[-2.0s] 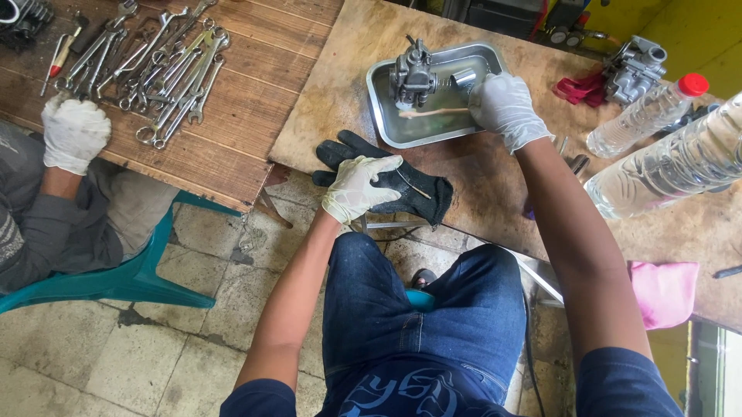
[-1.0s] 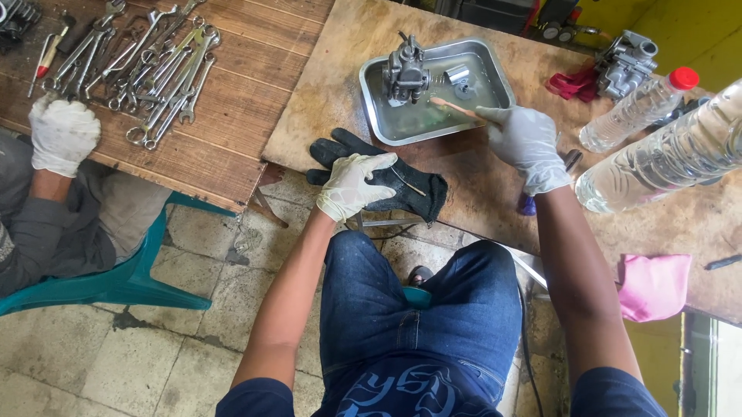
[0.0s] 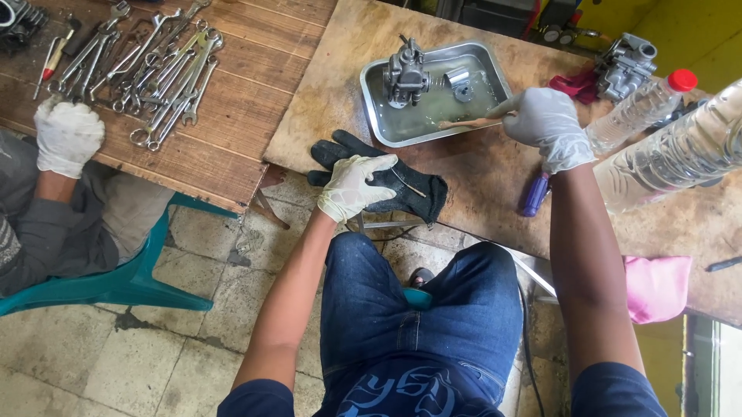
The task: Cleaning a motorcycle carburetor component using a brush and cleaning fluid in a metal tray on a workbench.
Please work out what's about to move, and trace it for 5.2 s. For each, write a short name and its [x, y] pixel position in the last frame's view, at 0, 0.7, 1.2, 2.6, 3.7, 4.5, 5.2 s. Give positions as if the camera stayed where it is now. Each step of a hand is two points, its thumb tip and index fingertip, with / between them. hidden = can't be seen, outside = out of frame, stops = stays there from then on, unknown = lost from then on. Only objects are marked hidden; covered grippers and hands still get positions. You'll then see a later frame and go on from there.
peach toothbrush: [475, 123] [479, 110] [484, 114] [454, 121] [470, 116] [456, 113] [466, 111]
grey metal carburetor body: [406, 75] [406, 75] [406, 75] [406, 75] [406, 75] [408, 77] [423, 80]
left hand: [392, 199]/[394, 160] [392, 199]/[396, 160] [392, 200]/[396, 161] [391, 199]/[396, 161] [378, 148]/[369, 146] [407, 108]/[380, 48] [431, 106]/[429, 56]
right hand: [500, 121]/[494, 111] [500, 116]/[490, 106] [509, 119]/[502, 110] [473, 126]/[473, 120] [492, 127]/[484, 118] [483, 122]/[469, 111] [486, 122]/[478, 111]

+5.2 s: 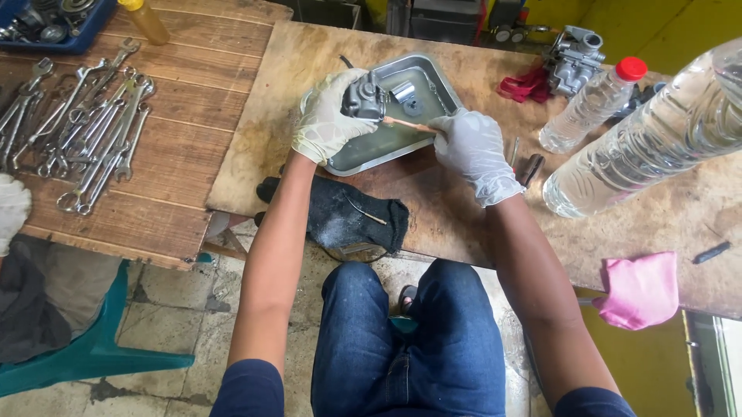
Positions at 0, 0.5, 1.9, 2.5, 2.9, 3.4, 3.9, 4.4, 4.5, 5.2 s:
peach toothbrush: [417, 126] [426, 127] [429, 116] [445, 119] stops
grey metal carburetor body: [364, 101] [381, 116] [396, 121] [386, 119] stops
left hand: [377, 127]/[366, 75] [378, 141]/[387, 95] [358, 145]/[400, 84] [343, 163]/[359, 82] [313, 206]/[290, 136] [319, 214]/[301, 168] [325, 205]/[304, 168] [325, 198]/[304, 165] stops
right hand: [440, 135]/[430, 125] [438, 137]/[435, 123] [439, 129]/[435, 116] [435, 195]/[427, 168] [396, 298]/[389, 288] [384, 313]/[394, 319] [380, 309]/[397, 318] stops

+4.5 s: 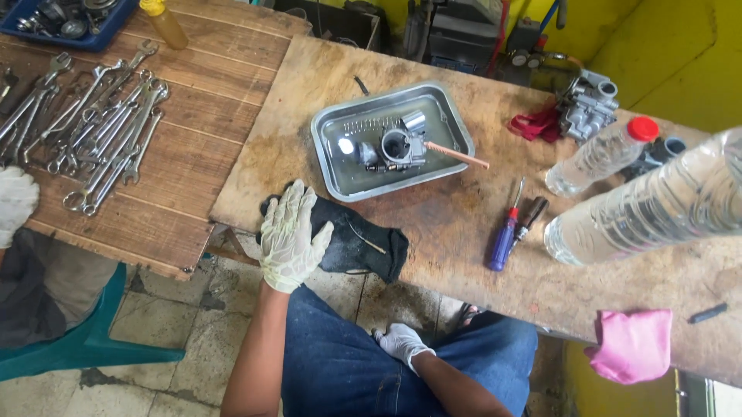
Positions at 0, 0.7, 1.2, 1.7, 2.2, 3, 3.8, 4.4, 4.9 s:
right hand: [370, 328]/[391, 340] [374, 326]/[387, 336] [374, 326]/[389, 336] [381, 335]/[395, 346] [400, 304]/[413, 312] [395, 313]/[405, 303] [460, 171]/[462, 155] [452, 153]/[452, 149] [452, 159]/[448, 153]

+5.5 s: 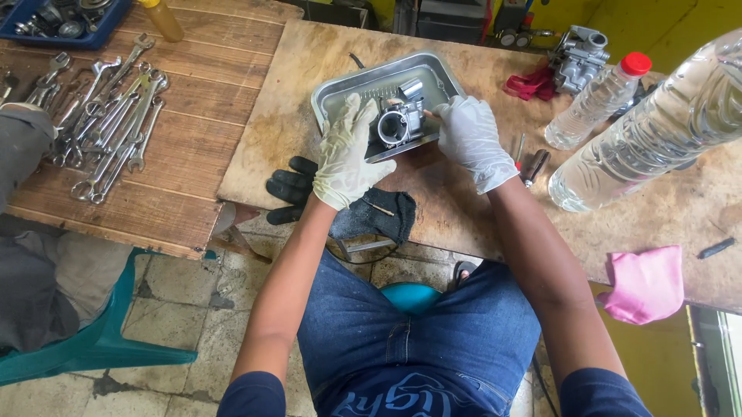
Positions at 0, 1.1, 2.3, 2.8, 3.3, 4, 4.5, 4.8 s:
grey metal carburetor body: [397, 124] [381, 115] [379, 122] [375, 126] [374, 128] [371, 129] stops
small round metal cap: hidden [418, 103] [426, 96] [384, 163] [342, 210] stops
thin metal needle: [381, 208] [381, 208] [381, 208] [381, 208] [376, 202] [369, 193] [377, 193] [383, 193]
left hand: [391, 167]/[374, 102] [389, 137]/[377, 98] [375, 146]/[361, 107] [377, 151]/[361, 106] [371, 153]/[358, 105] [369, 157]/[343, 106] [360, 218]/[352, 175] [361, 232]/[352, 178]
right hand: [442, 122]/[436, 116] [439, 118]/[440, 114] [434, 87]/[433, 93] [390, 160]/[388, 153] [348, 207]/[351, 201] [378, 205]/[386, 197] [388, 196]/[392, 191] [379, 233]/[384, 212]

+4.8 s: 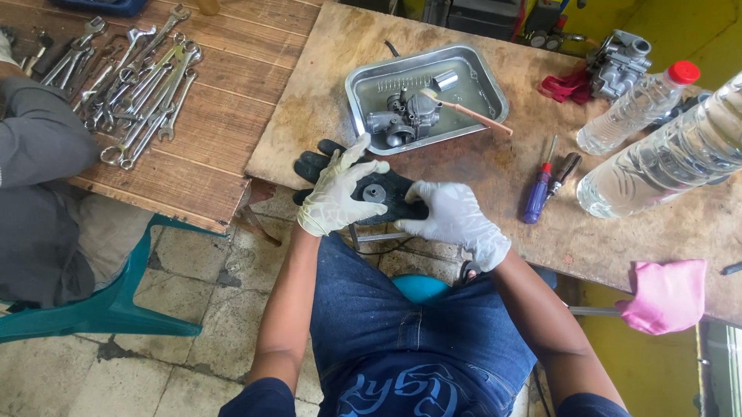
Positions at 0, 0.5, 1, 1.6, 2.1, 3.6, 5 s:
small round metal cap: [374, 193] [381, 177] [386, 172] [385, 171] [382, 185] stops
left hand: [388, 216]/[385, 161] [389, 191]/[388, 161] [389, 185]/[395, 156] [381, 176]/[389, 155] [377, 177]/[386, 157] [386, 184]/[388, 172] [385, 188]/[386, 174]
right hand: [406, 219]/[412, 199] [438, 191]/[438, 182] [404, 209]/[402, 196] [374, 219]/[373, 207] [357, 223]/[367, 216] [405, 184]/[409, 179] [407, 187]/[409, 179]

